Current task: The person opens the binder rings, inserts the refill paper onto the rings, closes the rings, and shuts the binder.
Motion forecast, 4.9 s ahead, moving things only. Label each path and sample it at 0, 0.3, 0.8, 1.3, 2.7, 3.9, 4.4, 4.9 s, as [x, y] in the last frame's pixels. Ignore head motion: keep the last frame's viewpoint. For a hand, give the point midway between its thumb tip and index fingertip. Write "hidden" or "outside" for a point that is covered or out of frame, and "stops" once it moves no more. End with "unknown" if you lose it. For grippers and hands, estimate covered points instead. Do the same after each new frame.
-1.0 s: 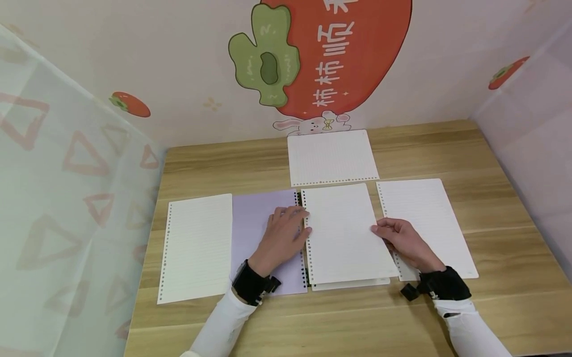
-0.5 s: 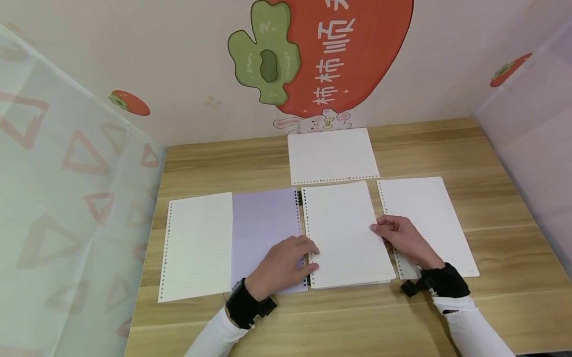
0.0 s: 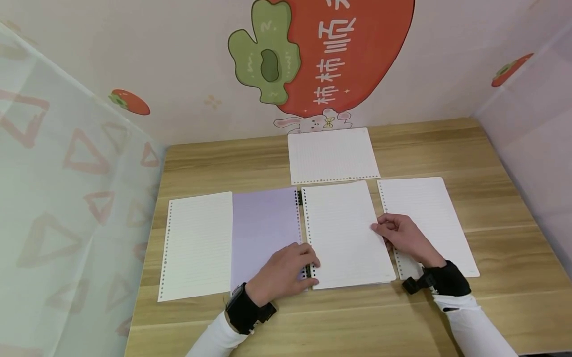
white punched refill sheet: [427, 225] [427, 225] [427, 225] [427, 225] [429, 228] [434, 222] [405, 224] [378, 230]
left hand: [315, 278] [315, 283] [318, 280] [349, 258] [398, 265] [392, 235] [364, 211] [340, 216]
right hand: [371, 230] [374, 227] [396, 219] [426, 215] [459, 222] [459, 237] [431, 239] [404, 233]

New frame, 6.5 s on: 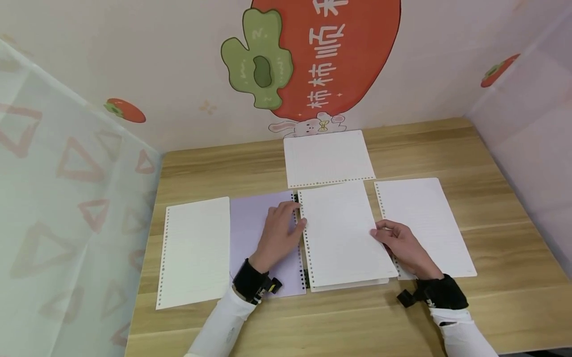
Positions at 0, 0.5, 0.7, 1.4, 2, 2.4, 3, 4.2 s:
left hand: [299, 214] [304, 214] [305, 216] [307, 251] [312, 279] [312, 284] [313, 286] [373, 248]
right hand: [368, 232] [367, 233] [368, 234] [369, 236] [369, 238] [370, 240] [389, 230] [447, 219]

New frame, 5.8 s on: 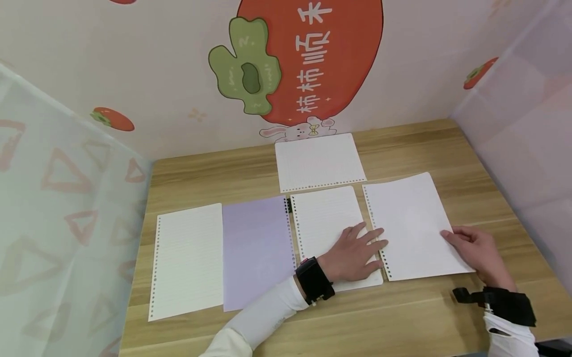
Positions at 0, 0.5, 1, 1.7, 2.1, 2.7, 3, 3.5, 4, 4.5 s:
white punched refill sheet: [415, 226] [418, 221] [384, 227] [347, 229] [340, 230] [336, 234] stops
left hand: [381, 253] [373, 224] [352, 217] [313, 220] [301, 223] [290, 223] [296, 227] [299, 231] [298, 235] [301, 272]
right hand: [443, 233] [445, 232] [409, 235] [372, 224] [363, 224] [359, 229] stops

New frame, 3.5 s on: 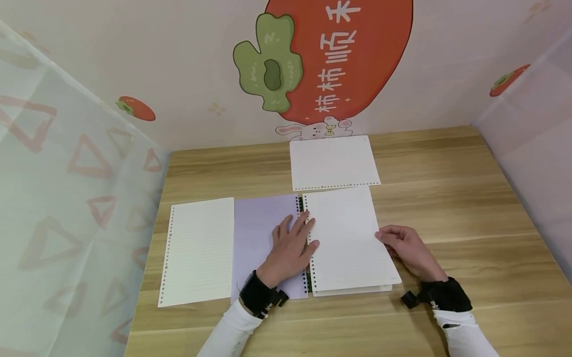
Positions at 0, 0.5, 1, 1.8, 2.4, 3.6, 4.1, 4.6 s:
white punched refill sheet: [333, 163] [333, 163] [333, 163] [333, 163] [333, 163] [335, 163] [348, 162] [373, 164]
left hand: [311, 231] [310, 236] [312, 273] [314, 288] [314, 289] [328, 194] [342, 196] [363, 196]
right hand: [373, 236] [372, 237] [373, 237] [386, 230] [376, 229] [361, 190] [373, 189] [395, 199]

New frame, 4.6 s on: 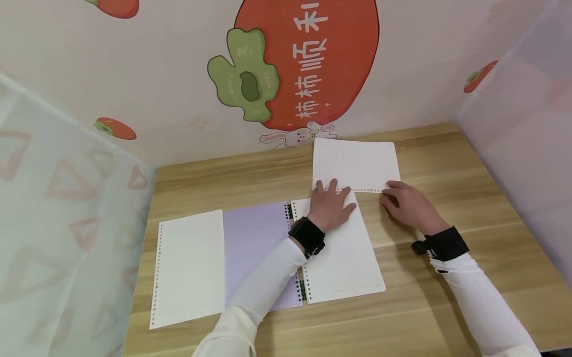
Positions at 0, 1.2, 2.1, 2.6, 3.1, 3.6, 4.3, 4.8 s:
white punched refill sheet: [356, 166] [410, 201] [414, 228] [416, 230] [418, 230] [421, 227] [426, 225] [418, 226]
left hand: [349, 197] [389, 206] [397, 248] [394, 268] [393, 268] [393, 267] [396, 258] [368, 224]
right hand: [380, 198] [412, 222] [421, 237] [435, 228] [439, 223] [453, 221] [458, 221] [446, 231]

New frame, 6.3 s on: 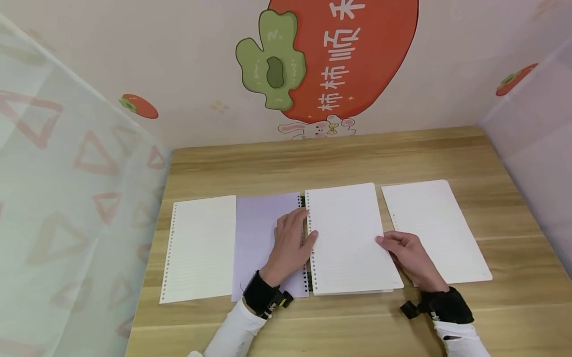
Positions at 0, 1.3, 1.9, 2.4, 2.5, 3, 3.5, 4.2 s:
left hand: [308, 222] [311, 250] [319, 288] [319, 288] [320, 285] [361, 252] [395, 247] [399, 253]
right hand: [374, 241] [373, 243] [376, 243] [404, 235] [408, 233] [437, 225] [458, 230] [463, 232]

